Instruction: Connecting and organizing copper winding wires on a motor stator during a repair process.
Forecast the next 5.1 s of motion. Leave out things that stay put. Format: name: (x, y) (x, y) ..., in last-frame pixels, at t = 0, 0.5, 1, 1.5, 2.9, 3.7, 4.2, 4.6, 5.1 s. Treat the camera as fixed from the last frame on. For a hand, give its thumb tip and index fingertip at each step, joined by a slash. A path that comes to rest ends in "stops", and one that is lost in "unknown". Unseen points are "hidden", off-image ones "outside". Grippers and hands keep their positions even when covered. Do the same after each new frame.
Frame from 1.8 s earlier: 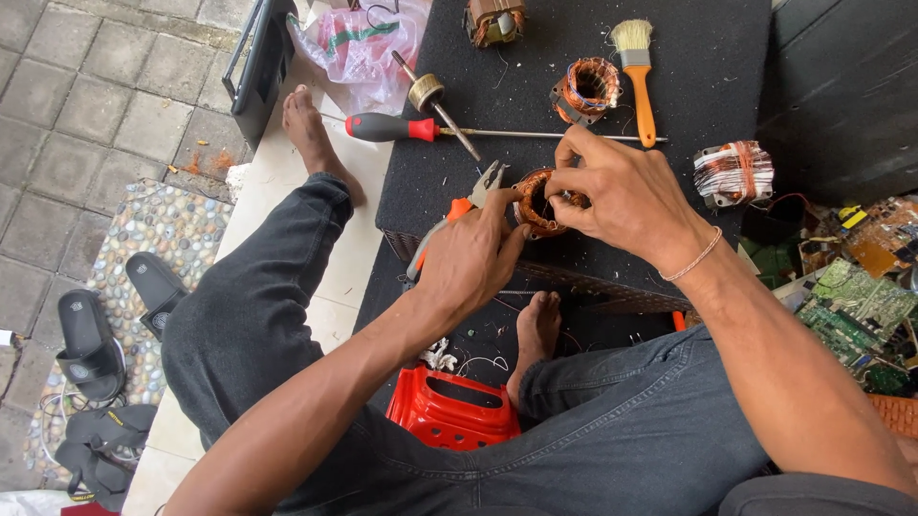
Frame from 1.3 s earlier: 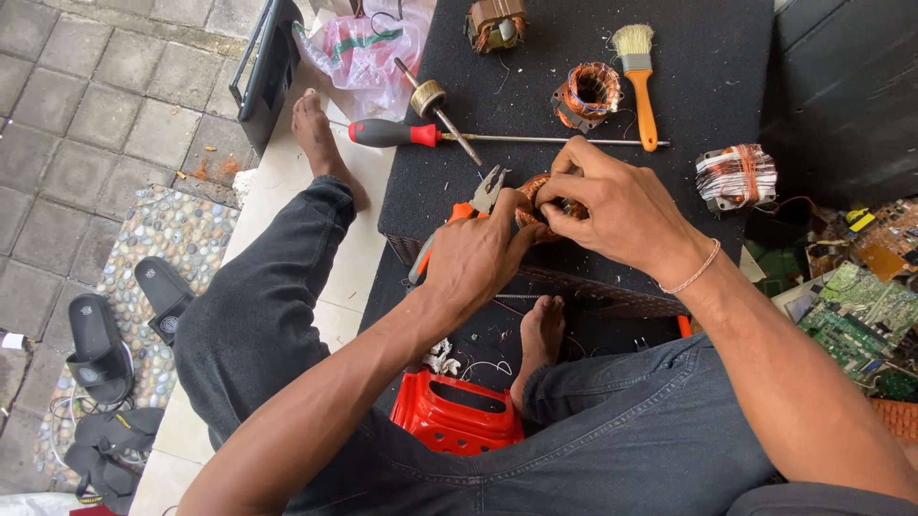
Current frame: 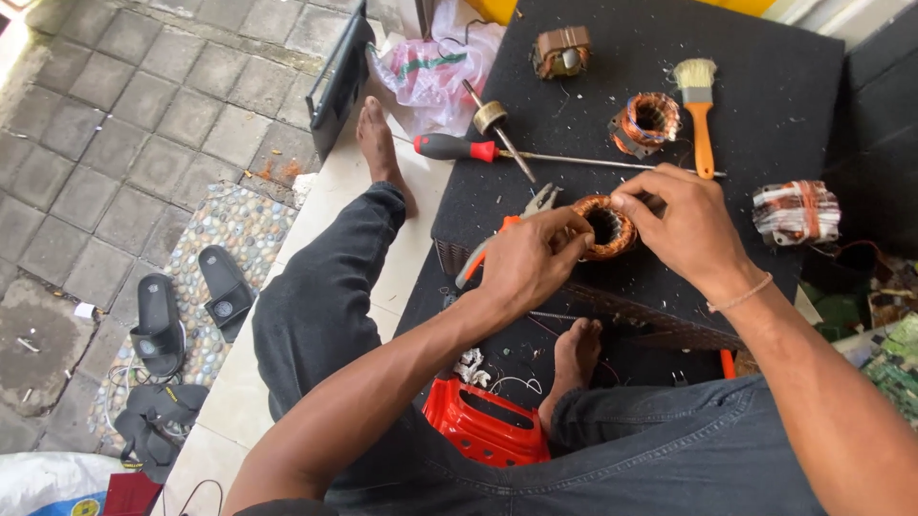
left hand: (587, 237)/(591, 232) (591, 242)/(587, 239) (591, 239)/(585, 239) (592, 241)/(586, 237) (588, 231)/(584, 232) (591, 228)/(587, 232) (576, 217)/(593, 186) (574, 216)/(597, 196) (575, 229)/(592, 196)
right hand: (617, 198)/(613, 196) (616, 207)/(614, 197) (615, 209)/(614, 200) (627, 207)/(622, 199) (595, 260)/(605, 186) (584, 243)/(592, 222) (606, 227)/(608, 221) (607, 217)/(608, 213) (617, 218)/(619, 213)

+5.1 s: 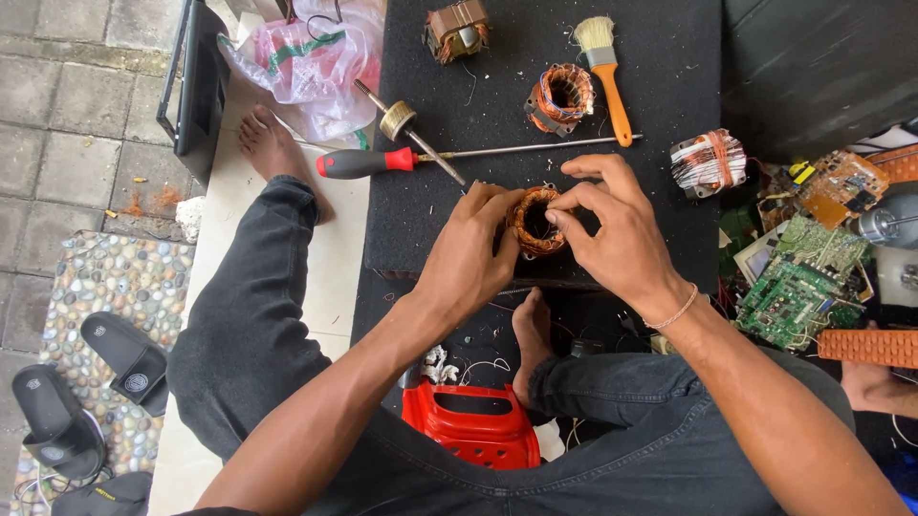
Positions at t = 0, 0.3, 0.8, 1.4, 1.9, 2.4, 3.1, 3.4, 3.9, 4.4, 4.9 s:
left hand: (515, 234)/(524, 195) (515, 242)/(519, 198) (534, 258)/(516, 205) (537, 255)/(518, 209) (559, 254)/(532, 185) (548, 255)/(532, 184) (536, 209)/(537, 185) (538, 205)/(545, 191) (543, 203)/(539, 198) (539, 187)/(540, 181) (530, 184)/(528, 185)
right hand: (554, 214)/(555, 209) (553, 202)/(558, 202) (530, 182)/(537, 186) (543, 188)/(541, 193) (523, 191)/(523, 193) (580, 132)/(579, 134) (567, 162)/(571, 163) (577, 185)/(578, 176) (577, 202)/(574, 193) (579, 215)/(576, 191) (574, 212)/(566, 208)

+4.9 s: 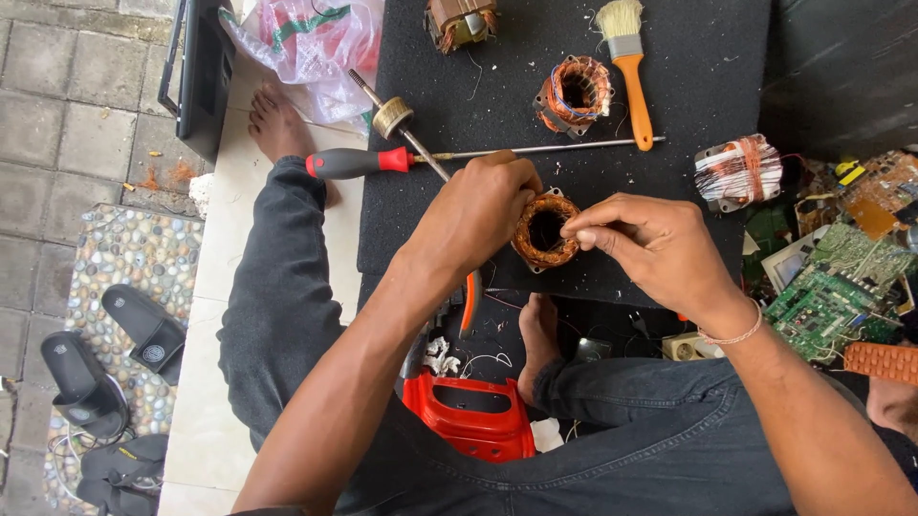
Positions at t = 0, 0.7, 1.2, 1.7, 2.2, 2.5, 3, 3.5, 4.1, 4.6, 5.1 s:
left hand: (532, 192)/(531, 193) (539, 189)/(538, 185) (529, 193)/(538, 187) (537, 190)/(542, 182) (537, 188)/(542, 181) (532, 193)/(541, 184) (523, 208)/(534, 202) (511, 229)/(527, 205) (522, 237)/(525, 203) (522, 237)/(532, 198) (525, 258)/(533, 208)
right hand: (575, 232)/(566, 228) (580, 209)/(570, 205) (580, 215)/(572, 206) (584, 218)/(576, 200) (588, 220)/(575, 204) (587, 218)/(566, 196) (585, 222)/(566, 198) (585, 223)/(568, 198) (579, 222)/(566, 198) (581, 217)/(574, 188) (543, 240)/(538, 226)

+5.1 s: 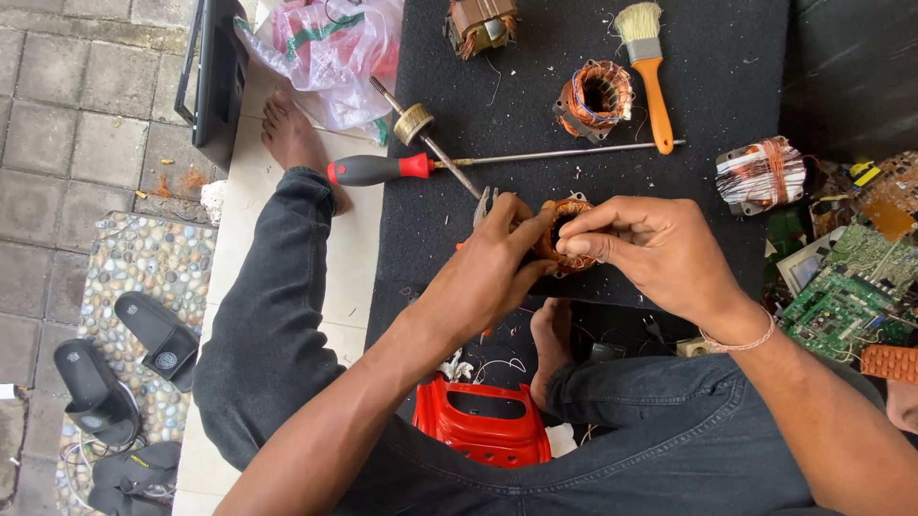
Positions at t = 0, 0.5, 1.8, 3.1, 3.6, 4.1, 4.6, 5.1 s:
left hand: (547, 263)/(555, 213) (543, 253)/(555, 218) (558, 270)/(563, 259) (544, 273)/(557, 279) (546, 271)/(552, 273) (550, 272)/(552, 272) (551, 275)/(555, 276) (566, 280)/(571, 278)
right hand: (567, 246)/(562, 231) (556, 274)/(552, 264) (579, 288)/(583, 279) (578, 274)/(601, 244) (570, 271)/(588, 236) (565, 269)/(587, 240) (567, 266)/(588, 241) (578, 266)/(596, 238)

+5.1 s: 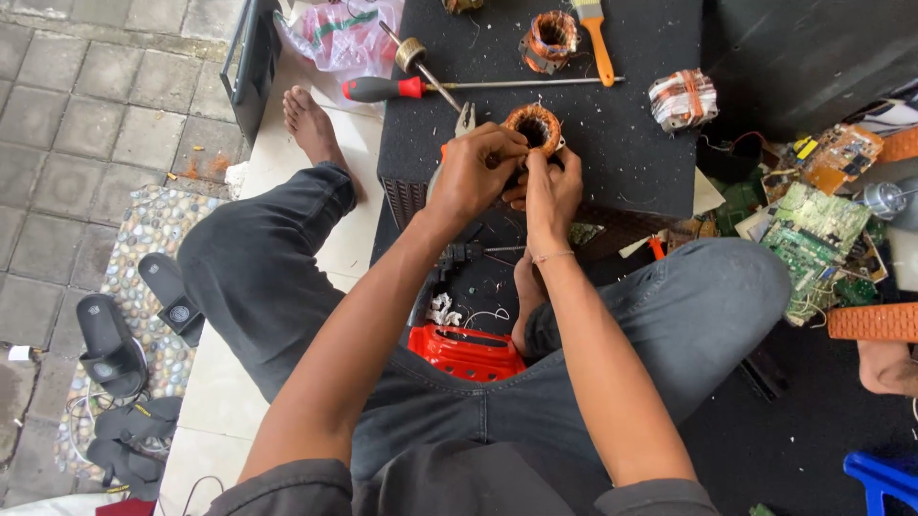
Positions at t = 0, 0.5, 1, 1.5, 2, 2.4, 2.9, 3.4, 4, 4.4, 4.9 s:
round motor stator with copper windings: (532, 133) (527, 126) (525, 122) (524, 119) (529, 110) (524, 120) (524, 119) (527, 118) (526, 118) (526, 118) (528, 109)
left hand: (519, 159)/(522, 153) (520, 151)/(523, 149) (519, 148)/(521, 145) (519, 144)/(521, 139) (524, 137)/(523, 135) (523, 141)/(520, 140) (518, 134)/(517, 135) (518, 133)/(520, 129) (527, 129)/(530, 124) (529, 130)/(535, 126) (538, 139)/(544, 134)
right hand: (530, 151)/(548, 143) (533, 148)/(553, 136) (531, 150)/(542, 142) (529, 148)/(537, 141) (532, 148)/(544, 132) (533, 157)/(542, 145) (533, 150)/(543, 137) (534, 147)/(545, 136) (534, 146)/(547, 138) (534, 151)/(547, 145) (552, 151)/(556, 143)

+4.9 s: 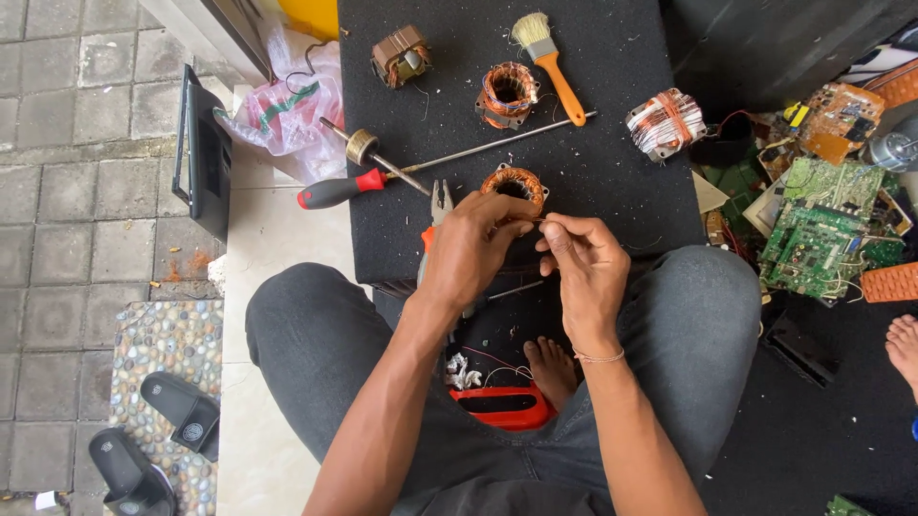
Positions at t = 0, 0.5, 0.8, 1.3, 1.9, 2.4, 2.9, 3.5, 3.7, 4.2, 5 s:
left hand: (530, 222)/(536, 216) (537, 228)/(537, 206) (499, 187)/(493, 176) (494, 183)/(490, 177) (494, 178)/(492, 176) (494, 175)/(494, 173) (491, 170)/(489, 176) (484, 169)/(484, 175) (482, 175)/(486, 172) (483, 196)/(492, 175) (501, 204)/(493, 188)
right hand: (548, 227)/(549, 215) (549, 231)/(549, 224) (548, 236)/(548, 230) (549, 246)/(530, 233) (541, 182)/(543, 168) (529, 166)/(528, 166) (529, 167)/(525, 163) (528, 164)/(527, 165) (527, 162)/(527, 161) (536, 164)/(534, 155) (527, 238)/(519, 227)

